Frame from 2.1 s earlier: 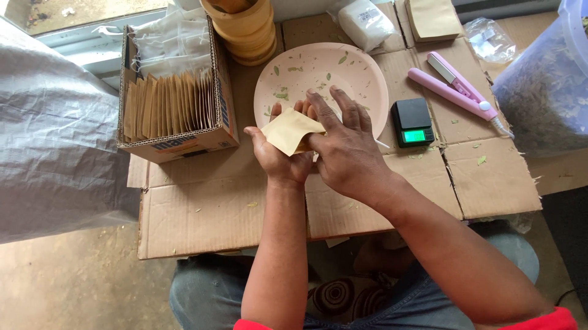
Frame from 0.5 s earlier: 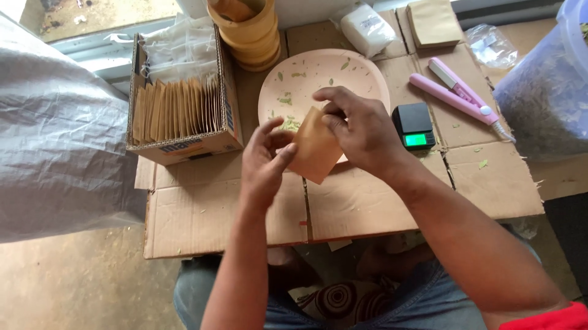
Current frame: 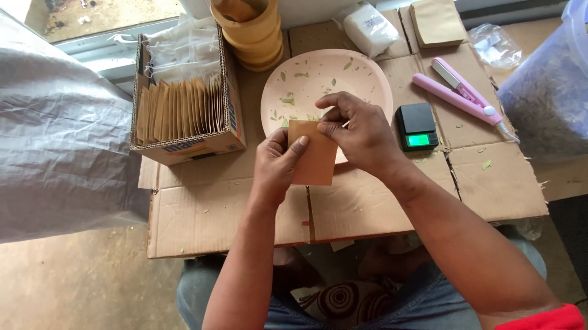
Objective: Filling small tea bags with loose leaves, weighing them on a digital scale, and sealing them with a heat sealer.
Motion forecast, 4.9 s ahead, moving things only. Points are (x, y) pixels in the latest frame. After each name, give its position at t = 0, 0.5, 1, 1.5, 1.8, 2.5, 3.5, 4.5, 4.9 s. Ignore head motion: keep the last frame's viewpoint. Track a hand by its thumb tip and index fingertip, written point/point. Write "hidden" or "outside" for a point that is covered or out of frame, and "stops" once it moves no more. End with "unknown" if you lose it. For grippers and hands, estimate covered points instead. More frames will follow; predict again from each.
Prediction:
brown paper sachet: (312, 153) (313, 153) (298, 156) (300, 157) (302, 158) (305, 165) (307, 164) (309, 169) (309, 169)
pink heat sealer: (460, 95) (460, 95) (459, 91) (458, 85) (395, 102) (329, 140) (330, 142) (331, 153) (331, 153)
left hand: (309, 136)/(307, 136) (306, 143)/(305, 144) (288, 150)/(287, 147) (289, 151)/(290, 148) (289, 152)/(291, 149) (290, 151)/(291, 150) (290, 154)/(291, 150) (289, 158)/(291, 152) (289, 159)/(291, 154)
right hand: (320, 123)/(319, 105) (333, 124)/(334, 107) (446, 97)/(467, 71) (459, 100)/(477, 71) (405, 126)/(402, 89) (338, 152)/(332, 130) (337, 156)/(335, 130) (336, 167)/(334, 139) (336, 166)/(332, 138)

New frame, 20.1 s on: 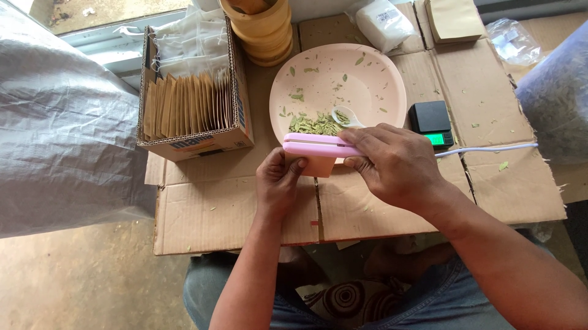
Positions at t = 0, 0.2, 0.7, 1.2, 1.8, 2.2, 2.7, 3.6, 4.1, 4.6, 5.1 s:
brown paper sachet: (314, 164) (314, 164) (314, 164) (314, 164) (312, 162) (311, 157) (303, 152) (302, 135) (316, 138) (196, 67) (182, 77)
pink heat sealer: (335, 147) (335, 146) (335, 147) (335, 145) (336, 143) (440, 55) (470, 84) (471, 91) stops
left hand: (304, 156)/(300, 154) (305, 156)/(300, 155) (305, 156)/(300, 154) (306, 156)/(300, 155) (306, 156)/(300, 155) (303, 159)/(300, 148) (298, 154)/(294, 145) (298, 136)/(291, 132) (299, 125)/(300, 103) (173, 80)/(160, 71) (167, 95)/(156, 87)
right hand: (342, 155)/(340, 131) (342, 157)/(339, 131) (342, 155)/(338, 130) (342, 155)/(338, 129) (342, 159)/(341, 124) (439, 73)/(449, 54) (470, 95)/(483, 88) (329, 142)/(327, 133) (339, 125)/(331, 120) (352, 132)/(351, 117) (339, 150)/(337, 139)

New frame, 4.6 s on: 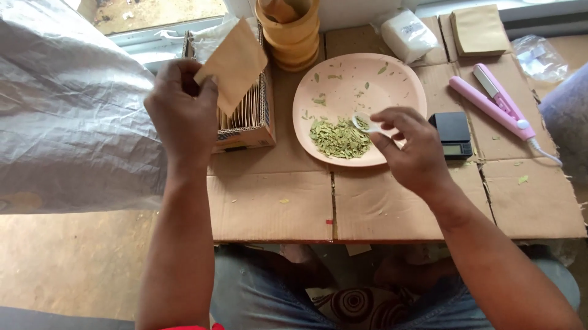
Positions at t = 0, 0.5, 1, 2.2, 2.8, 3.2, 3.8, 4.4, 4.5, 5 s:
brown paper sachet: (233, 67) (219, 76) (220, 78) (232, 89) (238, 88) (236, 86) (234, 92) hidden hidden hidden
left hand: (212, 77)/(202, 68) (205, 91)/(196, 83) (208, 91)/(201, 86) (231, 109)/(224, 88) (236, 98)/(231, 87) (228, 98)/(233, 91) (232, 95)/(229, 96) (256, 104)/(240, 90) (255, 103)/(240, 88) (244, 104)/(246, 86)
right hand: (372, 134)/(372, 120) (358, 150)/(357, 139) (362, 153)/(360, 143) (362, 154)/(359, 145) (363, 154)/(359, 147) (363, 154)/(359, 148) stops

